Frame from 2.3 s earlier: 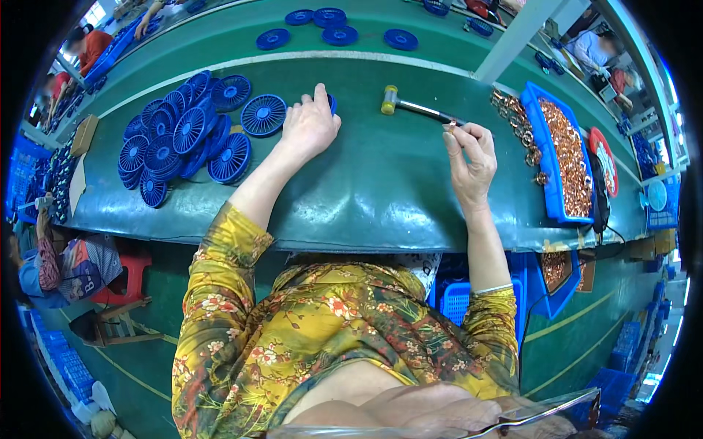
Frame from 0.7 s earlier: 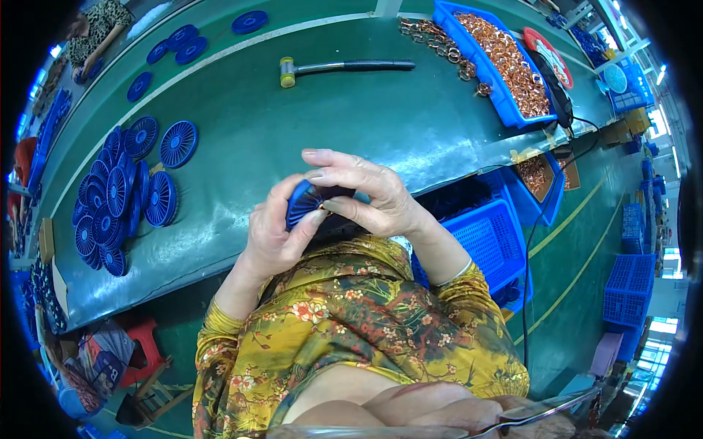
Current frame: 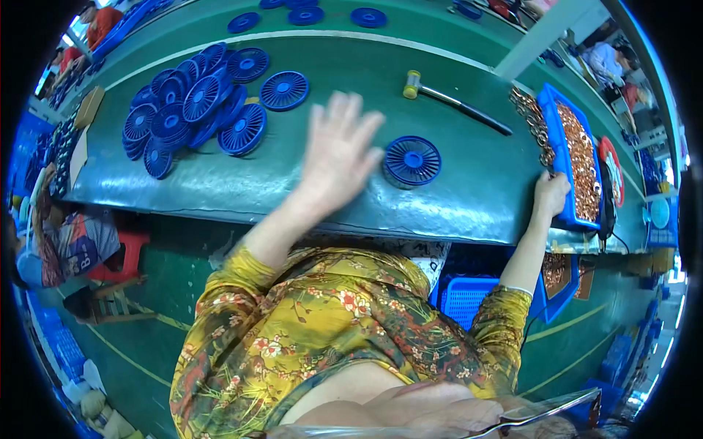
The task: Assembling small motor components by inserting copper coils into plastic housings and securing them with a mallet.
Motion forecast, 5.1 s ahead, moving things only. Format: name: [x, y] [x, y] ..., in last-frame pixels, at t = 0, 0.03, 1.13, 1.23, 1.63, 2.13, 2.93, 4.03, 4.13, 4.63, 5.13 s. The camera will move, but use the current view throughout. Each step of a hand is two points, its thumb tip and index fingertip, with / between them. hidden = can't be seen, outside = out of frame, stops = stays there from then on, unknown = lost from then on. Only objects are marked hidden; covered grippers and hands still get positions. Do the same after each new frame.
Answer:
round blue plastic grille: [283, 91] [283, 91] [309, 106] [316, 101] [387, 166] [386, 164] [375, 167] [368, 150] stops
round blue plastic grille: [243, 130] [243, 130] [243, 130] [243, 130] [243, 130] [243, 130] [243, 130] [228, 124] [244, 140] [299, 157] [344, 161]
small copper ring: hidden hidden [488, 161] [481, 161] [406, 172] [395, 171] hidden hidden hidden hidden hidden
small copper ring: hidden hidden hidden hidden hidden hidden hidden [467, 152] [444, 155] [394, 172] [351, 167]
left hand: [377, 154]/[378, 121] [360, 142]/[358, 108] [318, 93]/[297, 74] [329, 93]/[304, 91] [366, 142]/[369, 152] [371, 176]/[374, 150] [372, 181]/[375, 154] [230, 131]/[221, 110] [236, 135]/[222, 112] [281, 148]/[292, 152] [335, 179]/[327, 157]
right hand: [546, 168]/[552, 174] [545, 168]/[552, 174] [483, 172]/[487, 169] [475, 174]/[481, 170] [393, 186]/[408, 183] [386, 173]/[398, 161] [482, 159]/[499, 138] [461, 162]/[465, 159] [437, 166]/[444, 161] [386, 184]/[395, 177] [349, 179]/[354, 175]

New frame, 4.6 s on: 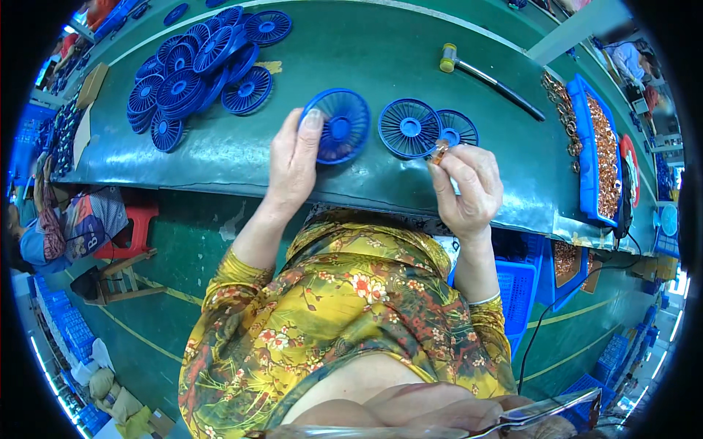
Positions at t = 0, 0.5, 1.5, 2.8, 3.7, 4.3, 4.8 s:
round blue plastic grille: [334, 126] [384, 135] [378, 138] [345, 118] [351, 107] stops
round blue plastic grille: hidden hidden hidden hidden hidden [148, 94] [256, 140]
small copper ring: [439, 151] [393, 142] [383, 141] [346, 124] hidden hidden hidden
left hand: [316, 116]/[325, 121] [375, 154]/[366, 129] [365, 159]/[352, 118] [340, 132]/[338, 101] [200, 73]/[159, 67] [179, 55]/[170, 52] [243, 126]/[241, 102]
right hand: [429, 163]/[441, 158] [389, 155]/[397, 151] [378, 160]/[383, 155] [555, 136]/[566, 138] [557, 169]/[557, 180] [523, 168]/[522, 159] [527, 171]/[513, 166]

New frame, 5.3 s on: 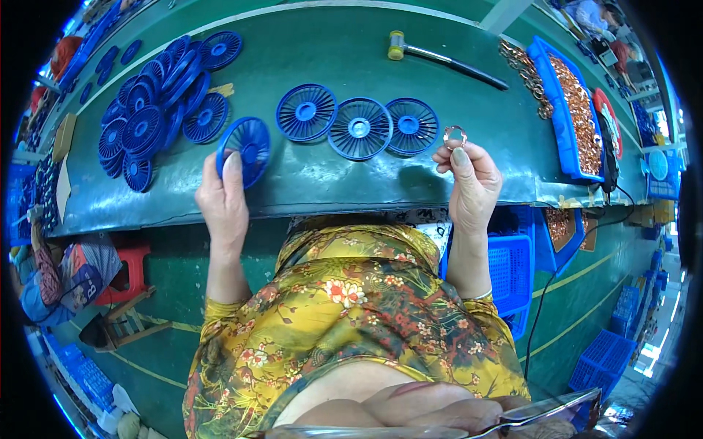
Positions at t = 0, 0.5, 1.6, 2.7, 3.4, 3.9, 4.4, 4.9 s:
round blue plastic grille: [243, 153] [354, 152] [385, 186] [464, 139] [467, 146] stops
round blue plastic grille: hidden hidden hidden hidden hidden [249, 91] [365, 137] [367, 134]
small copper ring: [454, 137] [373, 162] [396, 194] hidden hidden hidden hidden hidden
small copper ring: hidden hidden hidden hidden hidden [479, 119] [384, 150] [376, 139]
left hand: [237, 158]/[239, 151] [316, 137]/[338, 133] [387, 202]/[380, 148] [459, 174]/[480, 160] [212, 99]/[196, 91] [248, 111]/[240, 102] [338, 130]/[348, 128] [363, 165]/[349, 140]
right hand: [456, 153]/[448, 143] [367, 181]/[378, 176] [396, 200]/[398, 155] [517, 97]/[524, 105] [527, 105]/[529, 108] [469, 132]/[478, 129] [373, 166]/[388, 160] [370, 146]/[385, 136]

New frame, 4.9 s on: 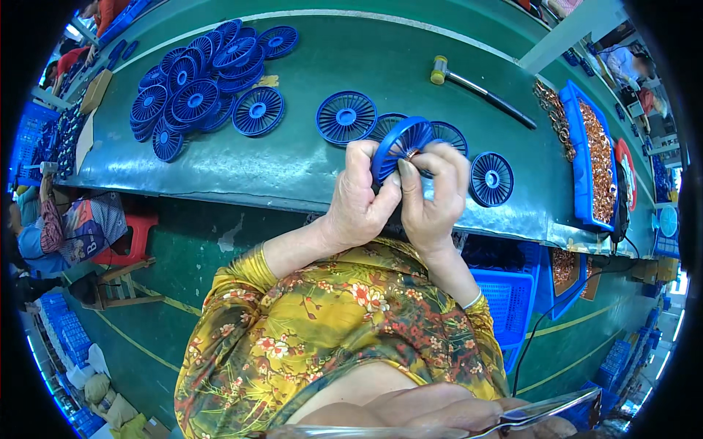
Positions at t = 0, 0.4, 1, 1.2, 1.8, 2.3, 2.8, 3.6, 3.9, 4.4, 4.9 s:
round blue plastic grille: [402, 149] [398, 172] [391, 161] [393, 166] [280, 131] [288, 132] [299, 132] [292, 136] stops
round blue plastic grille: [258, 111] [258, 111] [258, 111] [258, 111] [258, 111] [258, 111] [258, 111] [249, 97] [236, 105] [310, 144] [323, 158]
small copper ring: [411, 156] [405, 178] [394, 172] [398, 179] [283, 136] hidden hidden hidden hidden hidden hidden
small copper ring: hidden hidden hidden hidden hidden hidden hidden hidden [508, 148] [356, 162] [349, 161]
left hand: [393, 178]/[385, 152] [397, 173]/[394, 139] [390, 171]/[381, 133] [393, 180]/[380, 136] [282, 150]/[260, 125] [284, 150]/[290, 125] [307, 158]/[309, 128] [262, 118]/[255, 99] [245, 122]/[231, 113] [297, 147]/[303, 133] [324, 159]/[320, 142]
right hand: [404, 161]/[420, 155] [422, 180]/[412, 143] [405, 163]/[408, 134] [403, 169]/[409, 146] [471, 157]/[471, 136] [562, 141]/[568, 149] [560, 140]/[564, 145] [553, 141]/[556, 147] [509, 156]/[504, 149] [354, 181]/[358, 168] [353, 178]/[352, 169]

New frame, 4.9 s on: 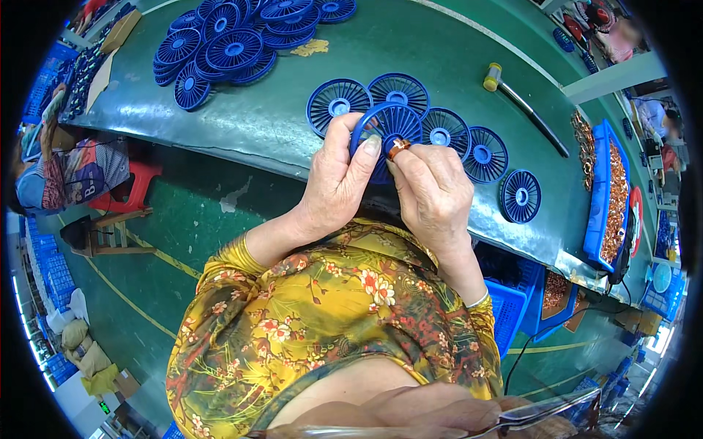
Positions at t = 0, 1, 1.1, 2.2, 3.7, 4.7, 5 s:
round blue plastic grille: [386, 140] [393, 166] [394, 165] [397, 169] [394, 171] [417, 147] [280, 93]
small copper ring: [398, 148] hidden hidden [401, 182] [397, 176] [414, 164] [288, 95]
left hand: [374, 140]/[370, 121] [399, 170]/[397, 136] [398, 164]/[396, 134] [396, 185]/[388, 140] [381, 181]/[387, 140] [407, 173]/[404, 127] [287, 109]/[271, 84]
right hand: [397, 166]/[401, 157] [398, 186]/[396, 161] [396, 185]/[395, 159] [404, 175]/[418, 133] [393, 196]/[403, 164] [420, 160]/[424, 122] [523, 124]/[540, 108]

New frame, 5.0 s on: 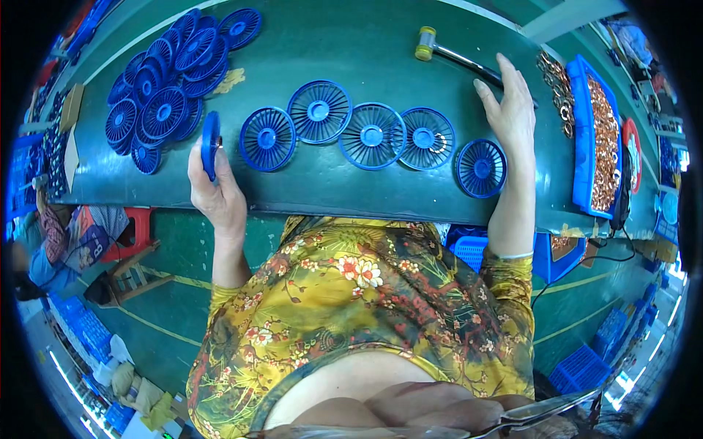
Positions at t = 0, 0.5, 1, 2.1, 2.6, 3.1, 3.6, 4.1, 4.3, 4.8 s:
yellow-headed mallet: [472, 66] [522, 126] [528, 215] [541, 186] [541, 186] [541, 186] [541, 186] [541, 186] [541, 186] [548, 180]
round blue plastic grille: [424, 138] [424, 138] [424, 138] [422, 128] [401, 91] [398, 104] [427, 143] [432, 200] [438, 185] [428, 157]
round blue plastic grille: [211, 145] [233, 149] stops
small copper ring: hidden [442, 144] hidden hidden [432, 134] [465, 131] [442, 154] [446, 188] [447, 200] hidden
left hand: [224, 154]/[202, 139] [403, 173]/[409, 124] [470, 188]/[499, 122] [417, 149]/[431, 111] [395, 106]/[407, 83] [391, 106]/[385, 98] [415, 139]/[413, 116] [432, 203]/[435, 156] [430, 205]/[447, 162] [429, 191]/[438, 164]
right hand: [475, 84]/[492, 60] [522, 153]/[522, 149] [510, 240]/[521, 218] [470, 186]/[481, 168] [425, 135]/[435, 135] [449, 138]/[457, 133] [426, 160]/[436, 158] [423, 211]/[427, 181] [469, 209]/[483, 173] [544, 218]/[539, 209]

